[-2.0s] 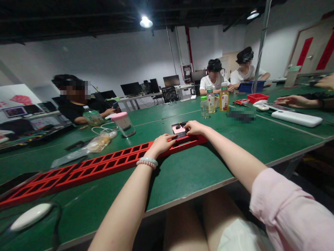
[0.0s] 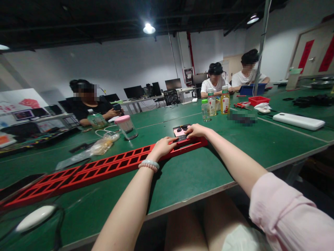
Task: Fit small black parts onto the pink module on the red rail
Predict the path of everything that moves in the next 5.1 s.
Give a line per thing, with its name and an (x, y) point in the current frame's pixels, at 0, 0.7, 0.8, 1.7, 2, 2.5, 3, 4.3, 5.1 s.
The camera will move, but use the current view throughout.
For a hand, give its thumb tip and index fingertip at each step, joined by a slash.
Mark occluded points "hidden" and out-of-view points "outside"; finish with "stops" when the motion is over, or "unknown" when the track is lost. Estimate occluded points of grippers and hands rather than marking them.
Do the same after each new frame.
small black part: (185, 128) (184, 128) (184, 128) (184, 128) (185, 129) (185, 129) (186, 129) (179, 141) (179, 140)
left hand: (177, 143)/(178, 138) (177, 143)/(177, 139) (177, 143)/(178, 139) (177, 143)/(178, 139) (177, 143)/(178, 139) (177, 143)/(178, 139) (177, 143)/(178, 139) (177, 144)/(177, 145) (179, 144)/(179, 144)
right hand: (188, 138)/(184, 134) (188, 139)/(185, 135) (188, 139)/(186, 135) (186, 135)/(185, 136) (188, 131)/(188, 131) (186, 134)/(185, 135) (188, 133)/(185, 128) (181, 148)/(177, 147) (180, 150)/(178, 146)

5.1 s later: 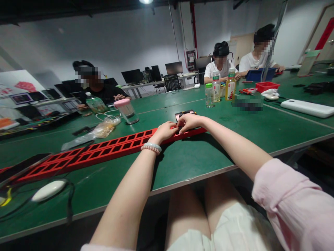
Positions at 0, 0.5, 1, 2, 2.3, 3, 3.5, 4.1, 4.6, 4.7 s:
small black part: (180, 124) (180, 126) (180, 126) (181, 127) (180, 128) (180, 128) (180, 129) stops
right hand: (181, 135)/(179, 130) (181, 134)/(180, 130) (182, 134)/(181, 129) (181, 135)/(180, 130) (182, 135)/(180, 130) (182, 134)/(181, 130) (182, 136)/(180, 130) (182, 136)/(183, 133) (175, 140)/(180, 133) (174, 134)/(182, 134)

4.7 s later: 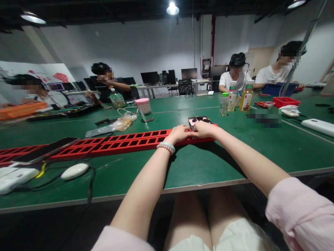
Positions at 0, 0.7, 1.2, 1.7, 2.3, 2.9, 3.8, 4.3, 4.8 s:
small black part: (195, 120) (195, 120) (193, 122) (195, 121) (197, 123) (196, 128) (195, 130) stops
right hand: (189, 136)/(196, 137) (194, 120)/(191, 118) (196, 126)/(192, 125) (195, 126)/(193, 124) (194, 125)/(195, 119) (196, 135)/(193, 127) (197, 137)/(193, 131) unknown

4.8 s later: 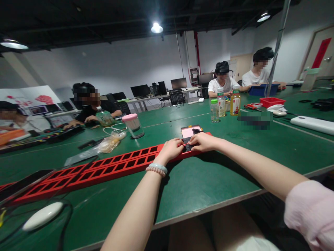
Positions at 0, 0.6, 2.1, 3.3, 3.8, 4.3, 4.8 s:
small black part: (196, 131) (196, 131) (195, 131) (196, 133) (195, 137) (193, 140) (193, 142)
right hand: (193, 149)/(193, 151) (192, 149)/(192, 150) (192, 135)/(194, 136) (196, 137)/(195, 132) (196, 144)/(192, 137) (196, 146)/(191, 140) (195, 149)/(190, 143)

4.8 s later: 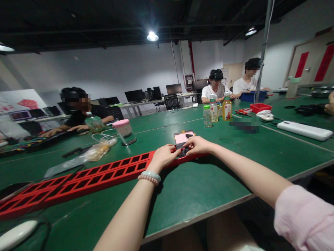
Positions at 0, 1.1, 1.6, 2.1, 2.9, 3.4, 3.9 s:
right hand: (188, 156)/(183, 150) (188, 155)/(187, 154) (187, 155)/(187, 156) (184, 158)/(188, 158) (190, 137)/(191, 138) (187, 141)/(188, 141) (190, 139)/(190, 137)

